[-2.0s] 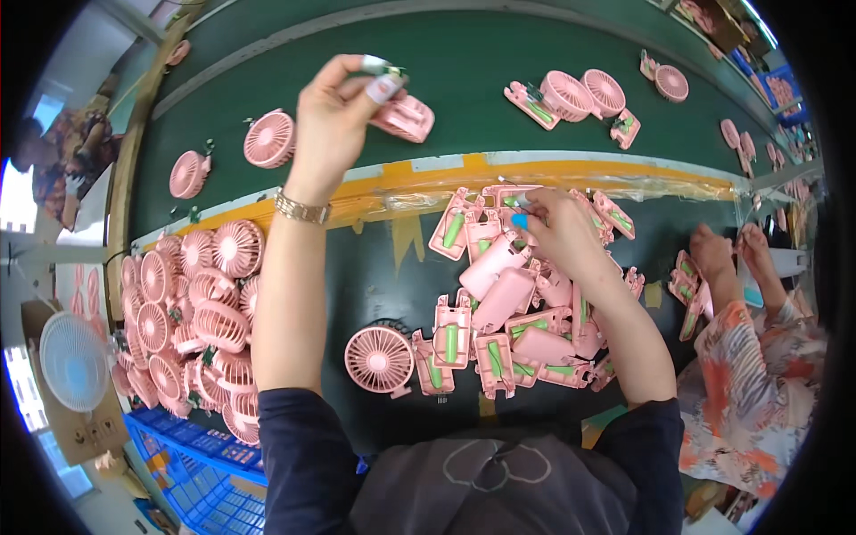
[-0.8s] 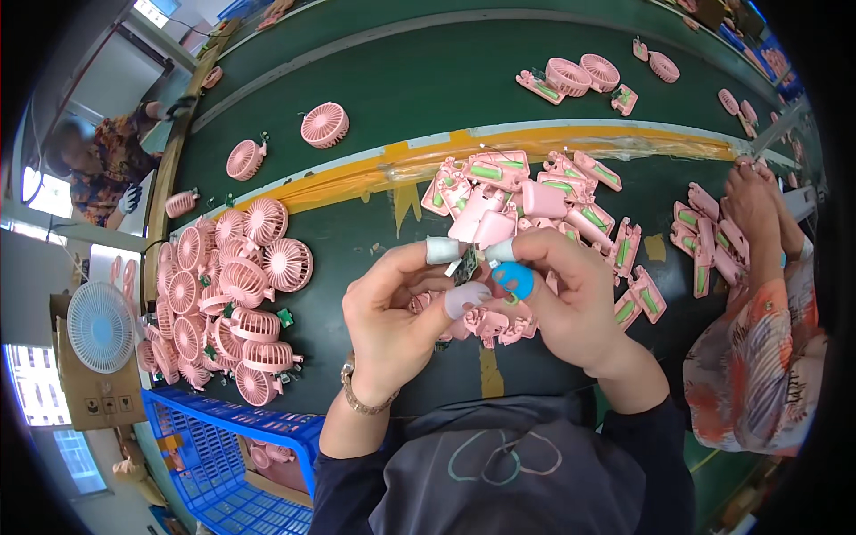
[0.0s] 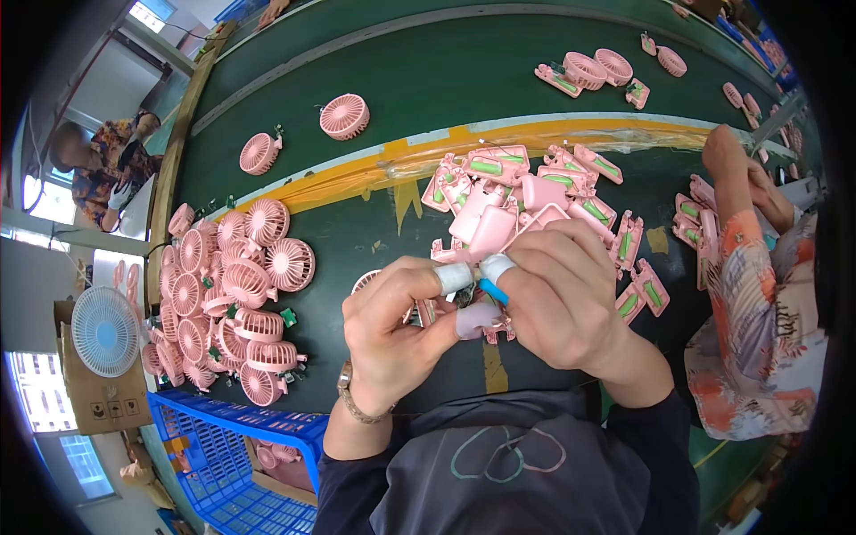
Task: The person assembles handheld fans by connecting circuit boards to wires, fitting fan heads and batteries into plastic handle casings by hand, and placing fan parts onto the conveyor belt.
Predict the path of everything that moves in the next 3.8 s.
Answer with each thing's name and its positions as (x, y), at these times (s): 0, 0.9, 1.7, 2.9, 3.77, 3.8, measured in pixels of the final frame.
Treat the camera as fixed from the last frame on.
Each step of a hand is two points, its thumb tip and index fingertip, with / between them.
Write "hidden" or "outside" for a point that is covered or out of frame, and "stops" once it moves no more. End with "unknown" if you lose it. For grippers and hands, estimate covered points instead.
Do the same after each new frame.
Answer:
pink fan head with circuit board: (431, 310) (356, 117) (437, 98) (566, 52) stops
pink handle casing with battery: (498, 325) (385, 130) (438, 79) (570, 87) stops
pink fan head with circuit board: (258, 152) (258, 152) hidden (359, 248) (412, 306) (412, 306)
pink handle casing with battery: hidden hidden hidden (443, 190) (476, 333) (478, 333)
left hand: (485, 313)/(455, 283) (338, 94)/(333, 114) (317, 116)/(310, 119) (299, 236)/(281, 202) (433, 292)/(429, 259) (435, 294)/(431, 263)
right hand: (499, 296)/(507, 265) (408, 130)/(399, 110) (466, 58)/(457, 44) (454, 168)/(437, 154) (477, 286)/(466, 281) (477, 287)/(466, 283)

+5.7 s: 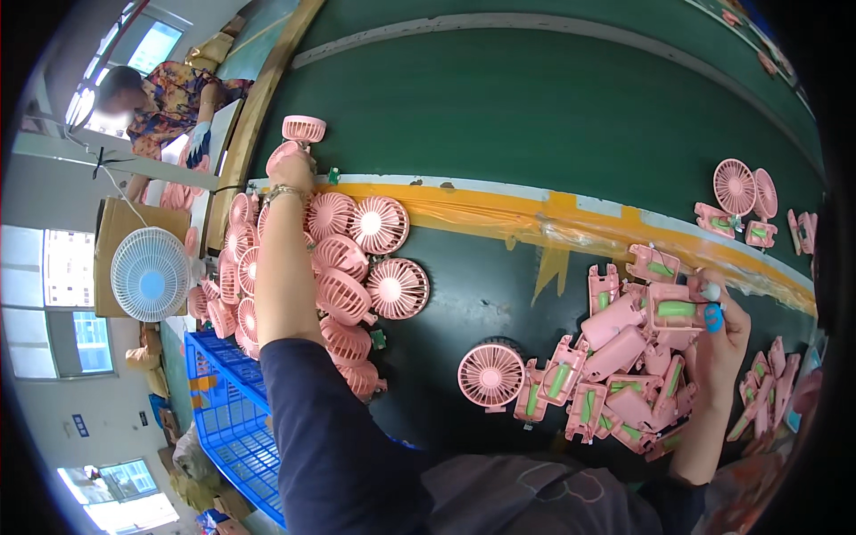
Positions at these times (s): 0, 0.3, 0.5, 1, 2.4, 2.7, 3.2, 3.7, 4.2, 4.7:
pink fan head with circuit board: (285, 160) (299, 165) (369, 158) (654, 529) (576, 514) (619, 358) (773, 234) stops
pink handle casing with battery: (673, 309) (630, 438) (599, 525) hidden hidden (677, 469) (670, 176) (752, 299) stops
pink fan head with circuit board: hidden hidden hidden (351, 175) (351, 175) (351, 175) (393, 125) (534, 297) (567, 359) outside
pink handle casing with battery: hidden hidden hidden hidden hidden hidden hidden (669, 266) (660, 468) hidden
left hand: (301, 165)/(302, 165) (276, 146)/(276, 136) (280, 139)/(282, 116) (604, 483)/(636, 415) (597, 464)/(607, 460) (571, 225)/(570, 190) (415, 148)/(390, 107) (552, 260)/(556, 221) (575, 254)/(580, 235) (606, 473)/(638, 454)
right hand: (682, 320)/(687, 300) (667, 355)/(665, 340) (652, 385)/(645, 372) (644, 472)/(635, 445) (630, 449)/(632, 446) (701, 273)/(698, 270) (675, 198)/(673, 169) (681, 247)/(674, 233) (664, 393)/(659, 381) (645, 489)/(641, 470)

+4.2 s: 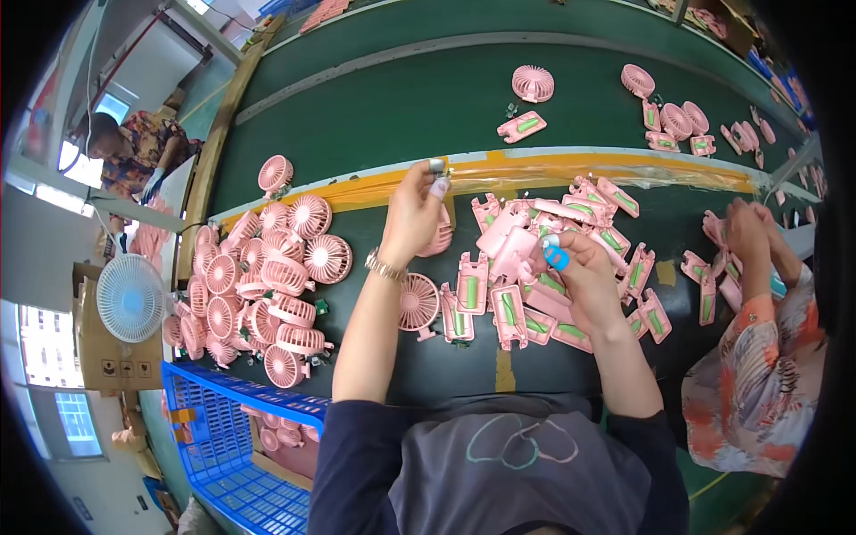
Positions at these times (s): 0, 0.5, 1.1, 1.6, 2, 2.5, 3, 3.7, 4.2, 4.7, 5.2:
pink fan head with circuit board: (435, 230) (494, 336) (530, 309) (505, 290) (390, 312) (326, 322) (476, 80) (518, 87) stops
pink handle casing with battery: (538, 258) (564, 333) (612, 309) (537, 262) (373, 291) (340, 300) (477, 126) (485, 118) stops
pink fan head with circuit board: (274, 174) (274, 174) (274, 174) (274, 174) (274, 174) (274, 174) (330, 155) (419, 214) (353, 213) (345, 222) (395, 220)
left hand: (442, 184)/(445, 173) (486, 280)/(495, 242) (492, 302)/(500, 271) (485, 306)/(483, 265) (449, 320)/(445, 291) (428, 267)/(430, 239) (335, 177)/(337, 170) (358, 164)/(361, 160) (339, 192)/(325, 183) (341, 207)/(321, 196) (381, 219)/(356, 191)
right hand: (553, 250)/(544, 244) (534, 280)/(524, 271) (537, 282)/(524, 289) (538, 286)/(535, 269) (492, 305)/(495, 288) (477, 247)/(465, 237) (513, 118)/(506, 103) (512, 201)/(507, 183) (515, 200)/(507, 192) (498, 206)/(499, 201) (480, 213)/(476, 214)

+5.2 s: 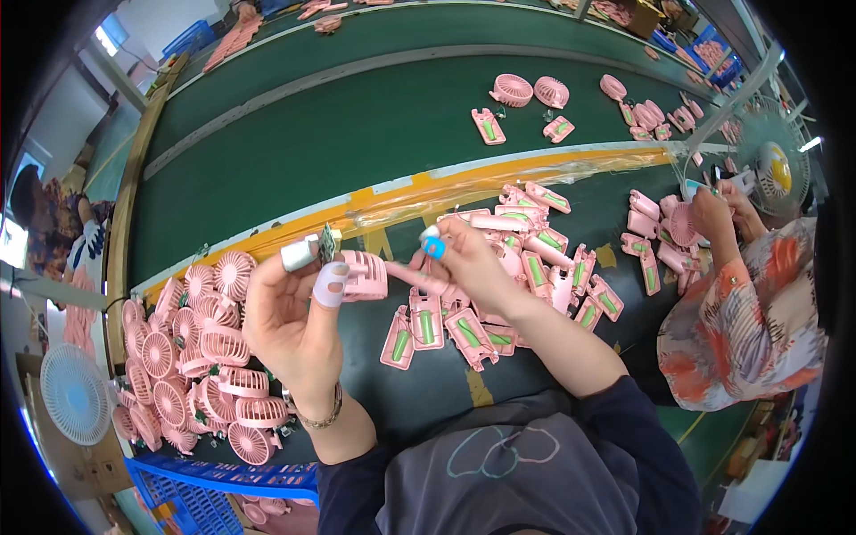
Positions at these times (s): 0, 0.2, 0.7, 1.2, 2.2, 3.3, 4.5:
pink fan head with circuit board: (361, 276) (392, 290) (417, 314) (420, 257) (372, 104) (435, 125) (435, 125)
pink handle casing with battery: (421, 280) (441, 283) (487, 329) (484, 325) (414, 102) (469, 137) (469, 137)
pink handle casing with battery: hidden hidden hidden hidden hidden (469, 340) (448, 382)
left hand: (335, 273)/(300, 245) (351, 289)/(320, 260) (439, 323)/(428, 283) (451, 323)/(437, 296) (400, 163)/(401, 147) (311, 281)/(294, 270) (284, 298)/(253, 295)
right hand: (426, 242)/(421, 244) (428, 272)/(417, 264) (473, 305)/(462, 287) (486, 294)/(482, 285) (546, 189)/(542, 186) (487, 328)/(484, 324) (456, 402)/(450, 402)

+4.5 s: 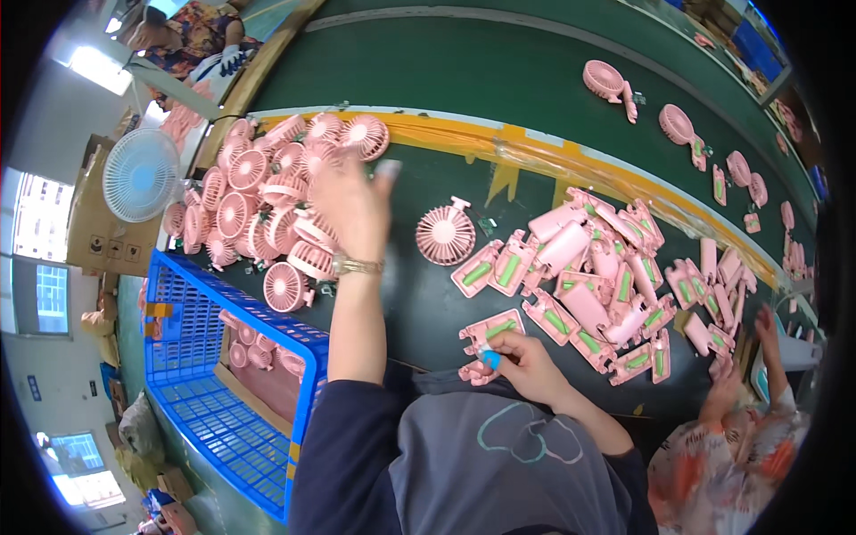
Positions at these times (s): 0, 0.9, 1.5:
pink fan head with circuit board: (445, 234) (528, 270) hidden
pink handle casing with battery: (492, 334) (508, 324) (511, 326)
left hand: (394, 176)/(367, 159) (500, 292)/(493, 244) (497, 284)/(515, 260)
right hand: (487, 356)/(481, 353) (551, 300)/(563, 284) (548, 308)/(557, 280)

